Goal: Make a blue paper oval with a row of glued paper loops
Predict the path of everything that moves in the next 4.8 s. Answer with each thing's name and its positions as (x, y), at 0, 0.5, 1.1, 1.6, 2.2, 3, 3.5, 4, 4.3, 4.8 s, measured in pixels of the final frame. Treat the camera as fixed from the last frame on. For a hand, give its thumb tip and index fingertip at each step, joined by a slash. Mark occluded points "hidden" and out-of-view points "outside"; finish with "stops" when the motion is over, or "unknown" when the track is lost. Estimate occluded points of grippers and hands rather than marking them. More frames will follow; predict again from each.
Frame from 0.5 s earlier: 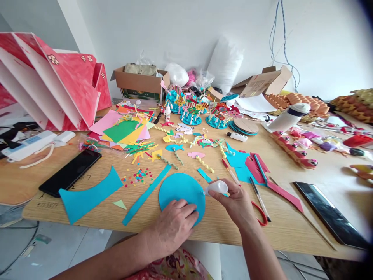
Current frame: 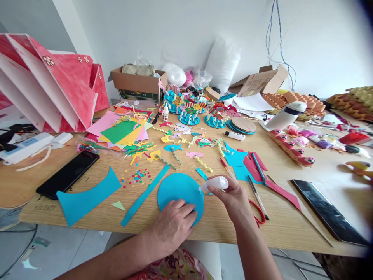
white glue bottle: (216, 184) (203, 186) (187, 187) (187, 189) (195, 185) (229, 187) (239, 190) (239, 195) (231, 194) (224, 191)
left hand: (193, 225)/(197, 217) (184, 226)/(186, 223) (177, 225)/(179, 225) (176, 225)/(179, 225) (176, 225)/(179, 225) (175, 220)/(183, 218) (183, 225)/(189, 227) (181, 226)/(185, 230) (180, 227)/(183, 228) (178, 229)/(181, 228)
right hand: (208, 186)/(210, 184) (199, 188)/(200, 182) (184, 190)/(187, 185) (183, 191)/(186, 188) (193, 187)/(196, 181) (232, 187)/(230, 179) (245, 189)/(240, 181) (237, 195)/(239, 191) (226, 196)/(230, 189) (219, 193)/(223, 186)

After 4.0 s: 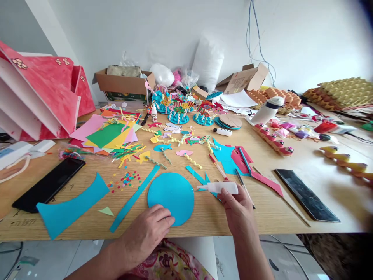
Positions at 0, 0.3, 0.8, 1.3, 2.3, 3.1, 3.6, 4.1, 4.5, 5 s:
white glue bottle: (221, 187) (214, 187) (210, 185) (213, 184) (214, 188) (255, 179) (251, 179) (250, 184) stops
straight narrow blue paper strip: (136, 197) (136, 197) (136, 197) (136, 197) (136, 197) (136, 197) (137, 194) (138, 194) (134, 199) (108, 213)
left hand: (171, 224)/(175, 228) (170, 226)/(173, 227) (169, 228)/(172, 227) (168, 227)/(172, 227) (216, 200)/(217, 183) (152, 202)/(153, 208) (129, 210)/(132, 197) (118, 233)/(125, 214) (110, 235)/(121, 226) (84, 224)/(95, 219)
right hand: (223, 188)/(224, 184) (212, 190)/(217, 183) (206, 188)/(211, 181) (214, 185)/(218, 180) (211, 198)/(210, 187) (257, 184)/(259, 181) (255, 186)/(255, 186) (227, 179)/(228, 176) (157, 201)/(151, 200) (120, 205)/(113, 205)

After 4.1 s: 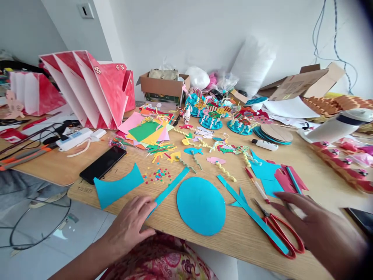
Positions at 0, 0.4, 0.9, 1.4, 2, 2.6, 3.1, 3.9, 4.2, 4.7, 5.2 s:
straight narrow blue paper strip: (167, 191) (166, 195) (147, 202) (180, 182) (218, 211) (217, 198) (214, 193) (203, 184) stops
left hand: (148, 222)/(156, 207) (144, 221)/(153, 217) (129, 205)/(139, 204) (154, 181)/(159, 180) (198, 191)/(208, 194) (183, 184)/(183, 188) (180, 181)/(181, 187) (179, 184)/(179, 190) (181, 185)/(180, 191) (183, 187)/(182, 192) (183, 188)/(182, 194)
right hand: (273, 202)/(273, 199) (188, 203)/(182, 201) (154, 197)/(149, 195) (216, 190)/(207, 183) (236, 231)/(222, 222) (247, 206)/(248, 208) (236, 205)/(235, 203) (232, 200)/(227, 203) (232, 201)/(228, 202) (229, 203)/(226, 208) (227, 205)/(223, 205)

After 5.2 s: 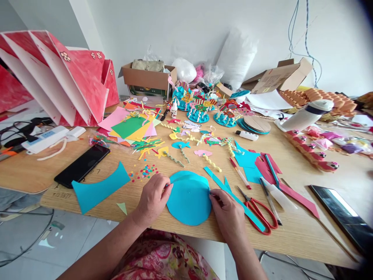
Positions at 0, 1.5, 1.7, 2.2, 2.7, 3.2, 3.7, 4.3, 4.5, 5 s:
straight narrow blue paper strip: (191, 177) (192, 176) (190, 176) (177, 180) (174, 180) (171, 181) (170, 181) (171, 181) (171, 181) (184, 184)
left hand: (170, 183)/(169, 189) (171, 183)/(170, 189) (172, 184)/(172, 189) (170, 184)/(171, 185) (152, 189)/(162, 188) (159, 194)/(166, 187) (163, 195)/(168, 187) (162, 194)/(169, 188) stops
right hand: (212, 194)/(209, 195) (219, 193)/(214, 192) (210, 189)/(206, 182) (179, 181)/(177, 186) (180, 182)/(173, 184) (177, 187)/(170, 186) (177, 187)/(170, 186) (177, 186)/(171, 186) (178, 186)/(172, 186) (194, 192)/(188, 180)

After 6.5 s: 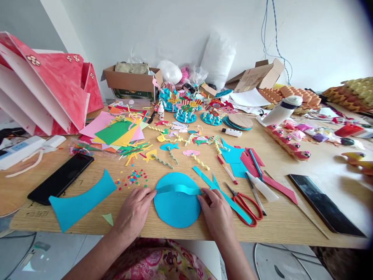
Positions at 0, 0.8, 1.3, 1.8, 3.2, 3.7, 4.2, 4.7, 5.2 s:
left hand: (148, 199)/(158, 191) (148, 199)/(159, 191) (148, 199)/(158, 191) (148, 197)/(158, 191) (169, 192)/(180, 188) (169, 190)/(181, 184) (173, 190)/(183, 187) (174, 190)/(181, 190) (175, 193)/(180, 191)
right hand: (202, 193)/(200, 191) (198, 196)/(194, 193) (200, 196)/(196, 191) (200, 197)/(198, 192) (188, 193)/(189, 193) (187, 192)/(187, 191) (192, 190)/(190, 189) (194, 190)/(190, 183) (204, 195)/(199, 188)

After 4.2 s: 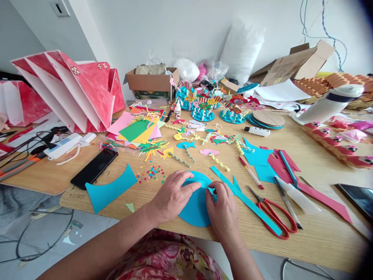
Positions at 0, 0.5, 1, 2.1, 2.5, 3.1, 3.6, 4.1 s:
left hand: (190, 188)/(201, 186) (191, 188)/(199, 188) (192, 192)/(197, 190) (194, 195)/(198, 194) (192, 193)/(196, 193) (178, 181)/(187, 178) (176, 190)/(184, 182) (182, 190)/(190, 179)
right hand: (209, 190)/(208, 189) (212, 190)/(208, 182) (223, 196)/(218, 189) (211, 200)/(203, 195) (208, 203)/(199, 193) (203, 204)/(197, 191) stops

